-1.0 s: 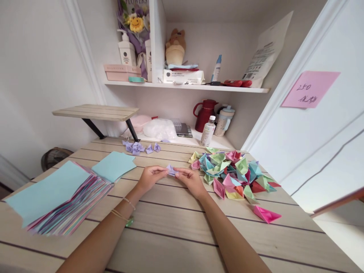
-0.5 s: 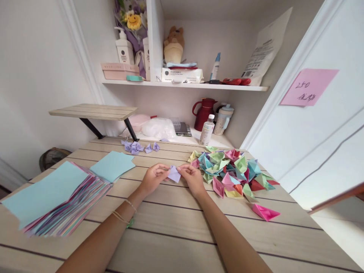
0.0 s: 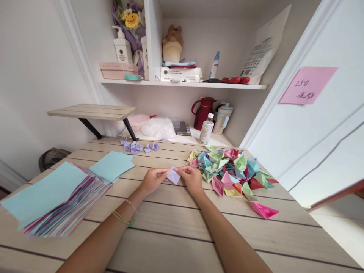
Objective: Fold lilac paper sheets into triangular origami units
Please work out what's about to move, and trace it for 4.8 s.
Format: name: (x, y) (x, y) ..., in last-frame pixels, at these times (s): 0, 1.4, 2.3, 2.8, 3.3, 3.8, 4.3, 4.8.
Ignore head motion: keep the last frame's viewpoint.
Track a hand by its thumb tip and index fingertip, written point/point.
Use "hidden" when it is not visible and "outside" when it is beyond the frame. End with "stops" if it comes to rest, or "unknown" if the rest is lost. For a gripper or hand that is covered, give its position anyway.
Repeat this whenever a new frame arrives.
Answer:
folded lilac paper: (173, 176) (172, 179) (169, 175) (173, 166) (170, 166) (172, 167) (173, 171) (170, 177)
left hand: (170, 174)/(172, 170) (171, 175)/(172, 176) (174, 177)/(172, 177) (172, 173)/(172, 172) (165, 168)/(165, 165) (167, 170)/(167, 169) (171, 174)/(171, 169) (174, 179)/(172, 179)
right hand: (177, 170)/(176, 171) (173, 176)/(173, 172) (175, 172)/(174, 172) (180, 167)/(178, 169) (178, 170)/(176, 162) (178, 169)/(178, 169) (177, 169)/(177, 168) (172, 175)/(172, 175)

